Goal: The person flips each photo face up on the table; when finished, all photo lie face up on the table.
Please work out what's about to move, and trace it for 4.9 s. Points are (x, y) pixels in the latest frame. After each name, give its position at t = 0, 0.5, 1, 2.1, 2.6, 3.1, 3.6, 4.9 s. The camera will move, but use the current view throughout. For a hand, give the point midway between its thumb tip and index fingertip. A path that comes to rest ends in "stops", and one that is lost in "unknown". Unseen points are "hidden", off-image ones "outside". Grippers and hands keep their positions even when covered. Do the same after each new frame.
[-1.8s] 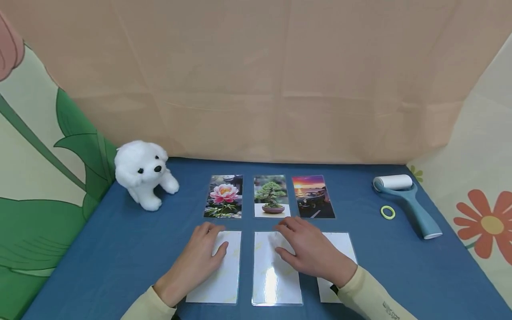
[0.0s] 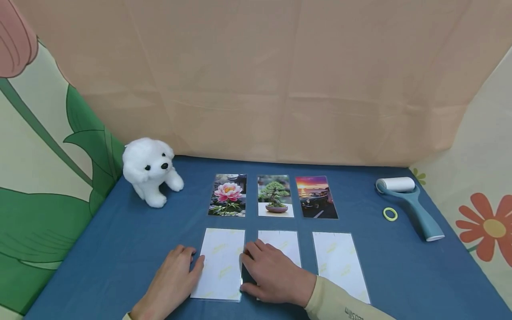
purple wisteria photo: (220, 263) (220, 264) (219, 261) (244, 257) (257, 257) (252, 244) (249, 241) (240, 244)
left hand: (196, 259) (198, 256) (197, 248) (236, 253) (234, 256) (230, 247) (231, 253) (222, 259)
right hand: (237, 274) (237, 273) (235, 268) (251, 245) (262, 247) (262, 237) (263, 233) (254, 256)

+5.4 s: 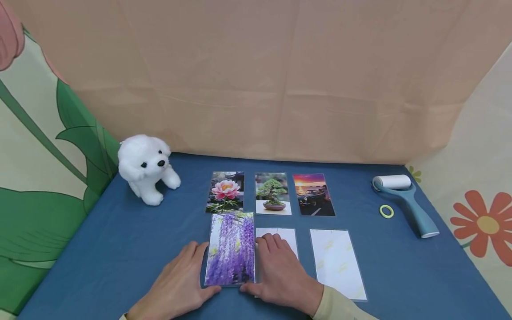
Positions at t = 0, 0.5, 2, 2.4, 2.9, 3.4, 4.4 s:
purple wisteria photo: (230, 249) (222, 257) stops
left hand: (212, 267) (201, 280) (194, 283) (202, 276) (245, 257) (251, 261) (257, 264)
right hand: (244, 264) (235, 274) (233, 279) (236, 273) (268, 259) (292, 263) (291, 268)

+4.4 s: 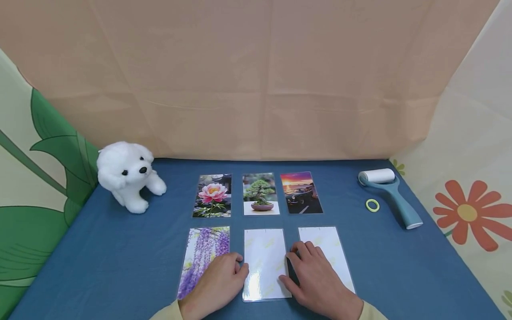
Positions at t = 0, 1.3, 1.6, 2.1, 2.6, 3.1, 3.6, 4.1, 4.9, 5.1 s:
taco plate photo: (266, 263) (270, 261) (276, 257) (282, 253) (281, 251) (273, 242) (265, 243) (265, 251) (266, 259) (266, 259)
left hand: (245, 266) (241, 244) (256, 243) (270, 251) (269, 253) (250, 246) (245, 249) (247, 262) (249, 275) (250, 279)
right hand: (280, 268) (278, 267) (275, 256) (275, 244) (283, 244) (288, 234) (280, 246) (278, 266) (277, 276) (277, 277)

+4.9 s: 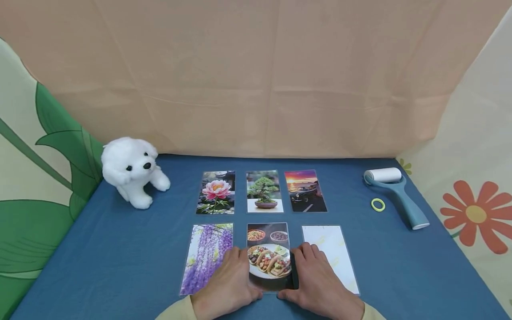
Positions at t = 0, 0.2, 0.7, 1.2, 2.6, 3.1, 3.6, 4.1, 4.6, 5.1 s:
left hand: (252, 272) (253, 277) (252, 280) (251, 283) (266, 262) (285, 268) (298, 271) (306, 269) (308, 271) (314, 258)
right hand: (280, 274) (280, 275) (279, 277) (281, 278) (295, 257) (310, 257) (328, 260) (338, 266) (338, 266) (336, 261)

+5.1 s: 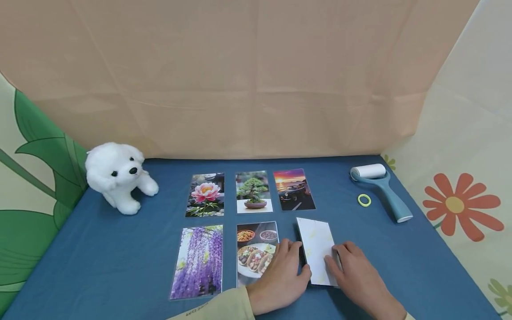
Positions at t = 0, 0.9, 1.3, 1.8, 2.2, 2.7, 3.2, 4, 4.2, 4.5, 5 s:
curry rice bowl photo: (319, 252) (333, 244) (332, 245) (330, 242) (323, 233) (306, 232) (305, 237) (309, 250) stops
left hand: (303, 254) (328, 246) (329, 251) (321, 253) (304, 253) (286, 249) (287, 257) (295, 272) stops
right hand: (325, 257) (331, 238) (344, 238) (346, 238) (344, 232) (325, 244) (320, 256) (323, 270) stops

